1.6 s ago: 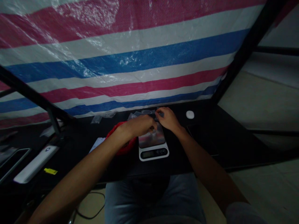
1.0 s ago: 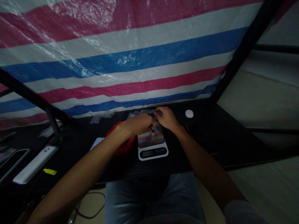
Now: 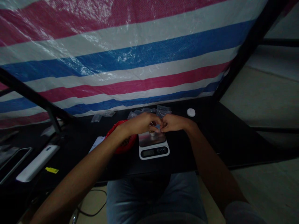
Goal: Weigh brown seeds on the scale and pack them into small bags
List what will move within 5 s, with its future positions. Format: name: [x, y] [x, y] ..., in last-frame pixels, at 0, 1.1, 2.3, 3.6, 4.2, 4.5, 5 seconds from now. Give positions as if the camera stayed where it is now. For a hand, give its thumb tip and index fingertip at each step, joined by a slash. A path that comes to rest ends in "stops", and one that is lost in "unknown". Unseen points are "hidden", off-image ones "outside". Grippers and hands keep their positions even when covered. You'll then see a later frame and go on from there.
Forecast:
left hand: [157, 130]/[162, 129] [123, 142]/[128, 134] [149, 128]/[153, 131] [150, 131]/[154, 131] [152, 131]/[156, 131] [151, 131]/[156, 130] [148, 128]/[153, 128]
right hand: [162, 131]/[162, 133] [153, 125]/[151, 126] [152, 119]/[152, 121] [162, 131]/[163, 129] [168, 129]/[165, 129] [159, 127]/[158, 126] [154, 130]/[151, 129]

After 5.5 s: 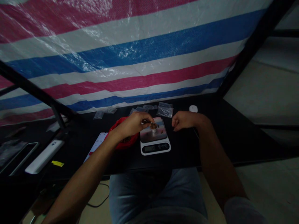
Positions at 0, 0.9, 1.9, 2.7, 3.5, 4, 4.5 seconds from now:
left hand: [150, 124]/[154, 124] [132, 126]/[135, 126] [147, 136]/[148, 135] [152, 128]/[152, 127] [146, 127]/[146, 127] [141, 129]/[141, 130] [137, 122]/[140, 121]
right hand: [175, 131]/[173, 129] [162, 133]/[160, 134] [154, 124]/[152, 123] [156, 125]/[154, 124] [161, 127]/[159, 128] [158, 123]/[156, 123] [156, 121]/[155, 122]

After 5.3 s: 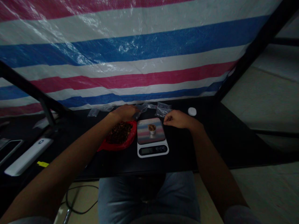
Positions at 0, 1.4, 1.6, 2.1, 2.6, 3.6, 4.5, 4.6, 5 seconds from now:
small clear plastic cup: [152, 129] [152, 129] [153, 128] [153, 124] [152, 122] [148, 124] [146, 126] stops
small clear zip bag: [137, 114] [137, 120] [138, 127] [142, 126] [143, 125] [131, 112] [136, 113] [140, 114] [140, 114]
portion of brown seeds: [152, 128] [152, 128] [152, 127] [152, 125] [148, 124] hidden hidden [140, 115] [140, 115]
left hand: [135, 119]/[141, 114] [140, 128]/[142, 114] [144, 137]/[145, 123] [147, 135]/[145, 115] [151, 130]/[146, 113] [133, 110]/[127, 102] [138, 113]/[131, 104] [128, 113]/[128, 111] [118, 139]/[121, 129]
right hand: [165, 124]/[164, 126] [157, 130]/[154, 123] [156, 135]/[152, 125] [154, 131]/[150, 124] [152, 126]/[147, 118] [150, 129]/[146, 122] [147, 122]/[145, 118] [149, 119]/[146, 117] [150, 114]/[150, 117]

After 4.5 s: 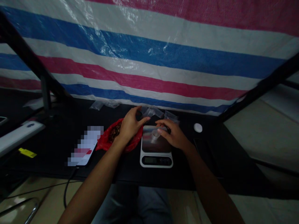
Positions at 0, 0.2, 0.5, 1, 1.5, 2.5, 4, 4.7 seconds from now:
left hand: [148, 117]/[142, 107] [138, 115]/[137, 112] [120, 139]/[125, 129] [135, 136]/[142, 135] [132, 137]/[139, 136] [149, 126]/[155, 132] [139, 126]/[144, 130] [131, 134]/[135, 133]
right hand: [157, 130]/[155, 124] [159, 126]/[156, 124] [162, 122]/[159, 124] [160, 124]/[159, 127] [159, 125]/[158, 129] [161, 124]/[161, 128] stops

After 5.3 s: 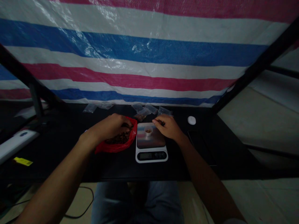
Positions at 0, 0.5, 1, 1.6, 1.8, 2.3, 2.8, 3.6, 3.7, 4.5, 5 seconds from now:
left hand: [128, 128]/[132, 130] [147, 131]/[149, 137] unknown
right hand: [153, 121]/[155, 126] [154, 121]/[155, 126] [154, 121]/[155, 126] [154, 121]/[155, 125] [153, 121]/[155, 126] [153, 121]/[155, 126] [153, 122]/[154, 127] [153, 122]/[155, 127] [153, 122]/[155, 127] [154, 125]/[151, 127] [152, 128]/[150, 128]

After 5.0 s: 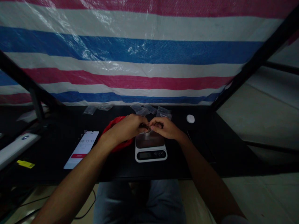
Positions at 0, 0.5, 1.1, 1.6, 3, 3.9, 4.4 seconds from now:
left hand: [147, 129]/[151, 128] [146, 130]/[148, 129] [145, 131]/[149, 133] [145, 131]/[153, 122] [132, 129]/[136, 127] [124, 127]/[127, 128] [150, 113]/[144, 108]
right hand: [151, 128]/[148, 128] [149, 128]/[149, 129] [153, 141]/[151, 143] [152, 129]/[151, 129] [153, 125]/[151, 126] [153, 124]/[152, 126] [155, 122]/[154, 125]

